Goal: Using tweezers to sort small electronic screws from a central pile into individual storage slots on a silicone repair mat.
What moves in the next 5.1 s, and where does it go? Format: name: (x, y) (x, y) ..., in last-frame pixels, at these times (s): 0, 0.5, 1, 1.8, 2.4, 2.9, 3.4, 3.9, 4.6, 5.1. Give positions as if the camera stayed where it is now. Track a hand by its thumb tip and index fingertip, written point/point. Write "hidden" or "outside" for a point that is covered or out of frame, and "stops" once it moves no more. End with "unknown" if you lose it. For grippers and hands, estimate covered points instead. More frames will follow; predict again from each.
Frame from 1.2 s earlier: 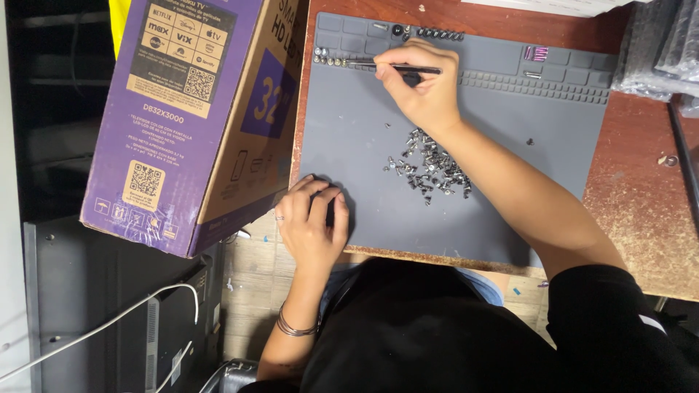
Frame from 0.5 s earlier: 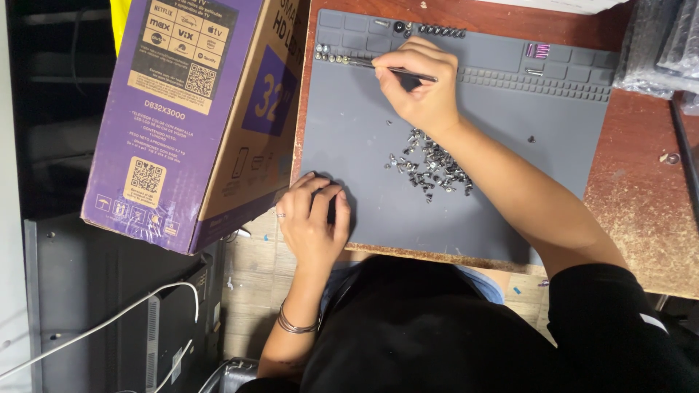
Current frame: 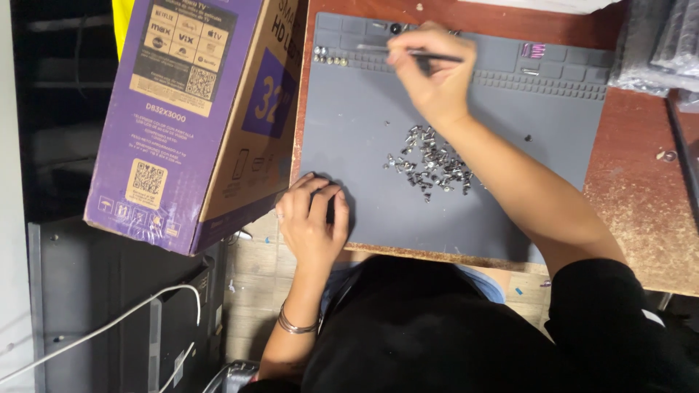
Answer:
black tweezers: (408, 52) (642, 139) (578, 178) (582, 186) (579, 185) (586, 175) (649, 130) (644, 129) (562, 190) (550, 200)
small dark screw: (528, 138) (528, 138) (528, 138) (531, 144) (534, 144) (541, 132) (620, 87) stops
right hand: (398, 45)/(395, 53) (625, 128)/(612, 135) (568, 168)/(567, 166) (573, 180)/(573, 177) (570, 179)/(572, 175) (584, 170)/(579, 166) (645, 119)/(640, 114) (639, 117)/(635, 114) (546, 182)/(550, 179) (535, 189)/(535, 190)

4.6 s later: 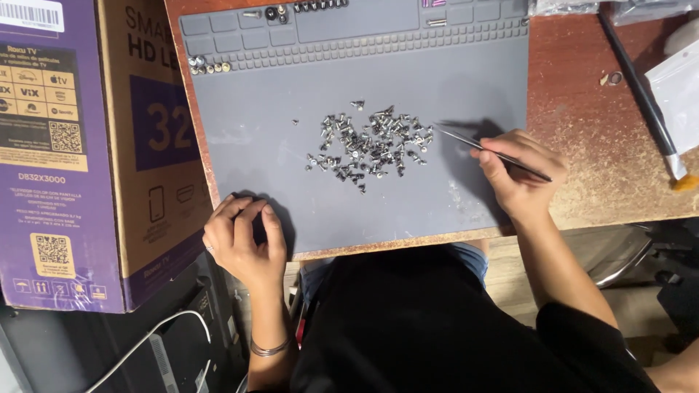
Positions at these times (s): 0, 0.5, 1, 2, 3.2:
black tweezers: (493, 153) (481, 168) (481, 174) (568, 75) (487, 168)
small silver screw: (429, 130) (429, 130) (427, 138) (525, 32) (524, 33)
right hand: (475, 148)/(479, 143) (463, 159)/(463, 160) (464, 168)/(464, 171) (559, 68)/(552, 64) (470, 161)/(472, 159)

